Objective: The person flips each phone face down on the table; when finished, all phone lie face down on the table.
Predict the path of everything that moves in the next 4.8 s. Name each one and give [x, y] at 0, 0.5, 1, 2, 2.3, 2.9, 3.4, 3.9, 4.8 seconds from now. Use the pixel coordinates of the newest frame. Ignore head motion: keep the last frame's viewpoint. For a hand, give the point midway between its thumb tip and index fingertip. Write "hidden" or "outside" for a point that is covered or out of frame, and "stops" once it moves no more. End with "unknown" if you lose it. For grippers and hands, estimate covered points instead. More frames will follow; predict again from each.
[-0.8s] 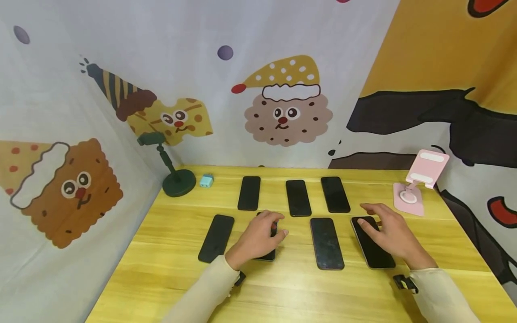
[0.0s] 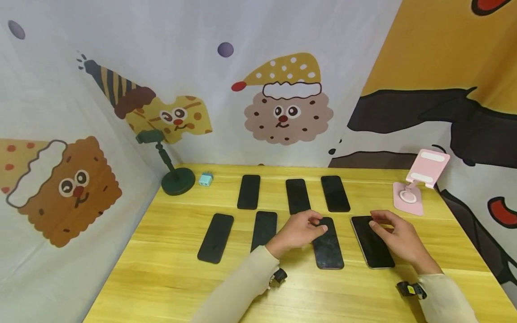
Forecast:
white smartphone: [372, 241] [372, 241] [372, 241] [370, 238] [370, 237] [370, 236] [375, 238] [379, 234] [378, 231]
left hand: [327, 224] [348, 236] [355, 233] [361, 224] [362, 226] [366, 224] [369, 228] [364, 224] [369, 226]
right hand: [373, 218] [379, 224] [378, 225] [375, 228] [372, 228] [365, 223] [370, 225] [384, 222] [387, 220]

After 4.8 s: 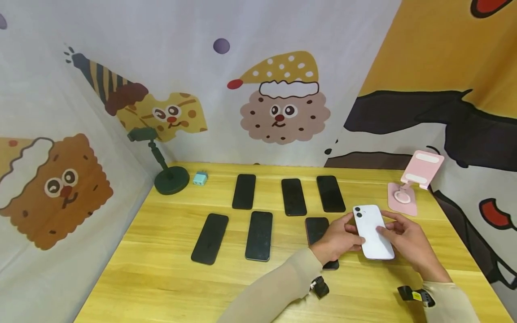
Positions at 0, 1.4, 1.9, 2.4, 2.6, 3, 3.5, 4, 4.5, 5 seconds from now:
left hand: [365, 227] [364, 234] [355, 227] [336, 224] [328, 225] [313, 228] [313, 229] [313, 225] [318, 226] [327, 226]
right hand: [382, 220] [380, 228] [380, 227] [362, 222] [357, 222] [341, 223] [332, 228] [330, 228] [325, 227] [325, 222]

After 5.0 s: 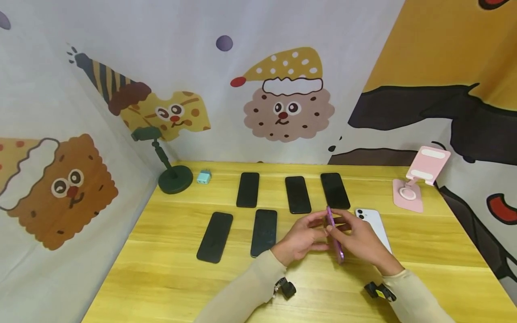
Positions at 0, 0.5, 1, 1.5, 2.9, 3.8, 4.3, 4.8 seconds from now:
left hand: [332, 224] [333, 224] [325, 223] [327, 225] [323, 234] [313, 229] [289, 225] [263, 222]
right hand: [330, 220] [341, 218] [346, 214] [344, 219] [338, 228] [337, 222] [313, 222] [287, 220]

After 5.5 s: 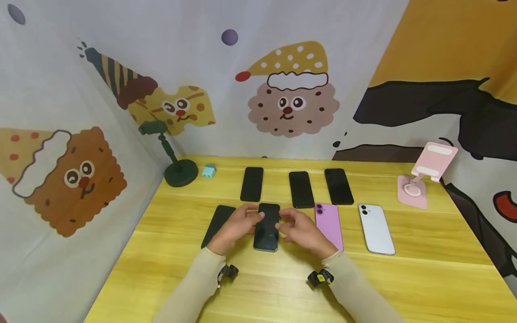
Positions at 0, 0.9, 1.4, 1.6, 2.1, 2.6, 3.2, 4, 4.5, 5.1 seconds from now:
teal smartphone: [267, 227] [268, 226] [276, 225] [280, 225] [284, 227] [284, 225] [278, 224] stops
left hand: [262, 212] [266, 208] [274, 209] [279, 211] [285, 214] [277, 213] [272, 216] stops
right hand: [278, 220] [281, 221] [282, 215] [281, 214] [286, 212] [292, 213] [289, 214] stops

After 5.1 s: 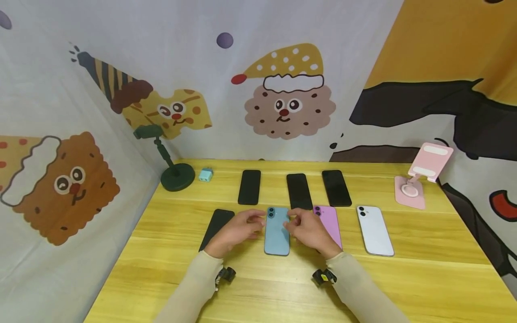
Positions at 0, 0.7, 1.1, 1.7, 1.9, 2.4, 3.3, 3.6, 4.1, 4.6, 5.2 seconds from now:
black smartphone: [217, 231] [217, 231] [217, 231] [217, 231] [217, 233] [217, 229] [227, 229] [229, 230] [234, 232] [239, 231] [235, 228]
left hand: [267, 219] [237, 218] [219, 215] [211, 214] [212, 213] [209, 210] [228, 214] [229, 214] [234, 219] [232, 218] [230, 215]
right hand: [287, 219] [262, 217] [248, 217] [234, 225] [231, 227] [231, 225] [233, 215] [233, 214] [238, 215] [246, 217] [246, 213]

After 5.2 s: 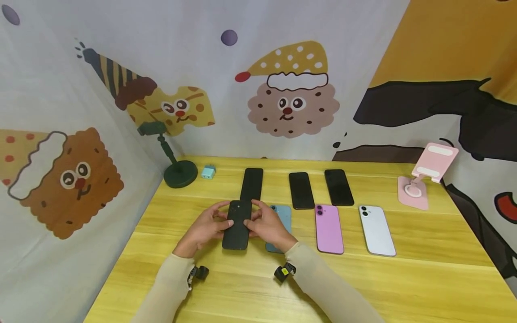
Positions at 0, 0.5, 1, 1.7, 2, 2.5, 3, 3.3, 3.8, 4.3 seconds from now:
left hand: [233, 212] [229, 212] [227, 213] [226, 216] [228, 213] [236, 195] [240, 184] [241, 182] stops
right hand: [248, 210] [245, 211] [243, 212] [242, 215] [245, 211] [253, 195] [257, 185] [258, 182] [260, 183] [262, 183]

